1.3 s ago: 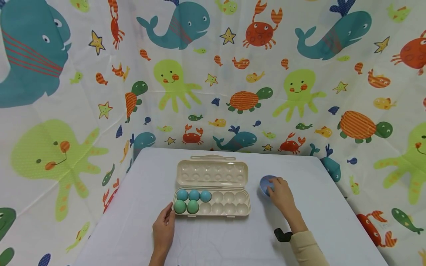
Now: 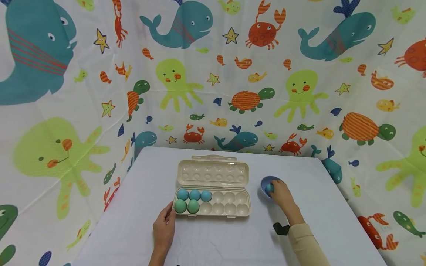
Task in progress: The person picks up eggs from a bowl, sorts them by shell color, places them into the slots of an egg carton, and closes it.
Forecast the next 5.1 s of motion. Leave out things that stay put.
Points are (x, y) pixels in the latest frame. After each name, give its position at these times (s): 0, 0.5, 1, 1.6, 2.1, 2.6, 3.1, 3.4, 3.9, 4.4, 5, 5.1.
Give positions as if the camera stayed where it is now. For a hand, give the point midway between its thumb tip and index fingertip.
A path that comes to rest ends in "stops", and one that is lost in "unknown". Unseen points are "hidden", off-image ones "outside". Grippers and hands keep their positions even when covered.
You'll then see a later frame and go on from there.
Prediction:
blue egg: (270, 188) (266, 178) (242, 181) (222, 191) (218, 194) stops
left hand: (168, 207) (168, 207) (168, 206) (168, 206) (168, 206) (168, 206) (168, 206) (169, 207) (168, 207) (169, 207) (168, 173) (173, 167)
right hand: (268, 189) (263, 177) (238, 181) (217, 192) (214, 195) (213, 196) (216, 193) (226, 175) (242, 153) (237, 157) stops

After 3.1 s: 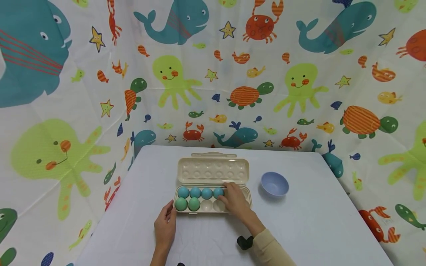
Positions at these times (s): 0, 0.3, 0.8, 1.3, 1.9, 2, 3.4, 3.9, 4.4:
beige egg carton: (214, 185) (214, 185) (214, 185) (214, 185) (213, 185) (213, 185) (212, 196) (212, 199) (213, 200)
left hand: (169, 205) (169, 205) (168, 205) (169, 205) (168, 172) (172, 165) (178, 178) (183, 198) (189, 209)
right hand: (216, 191) (226, 173) (241, 150) (237, 154) (237, 155) (237, 155) (237, 182) (234, 199) (232, 207)

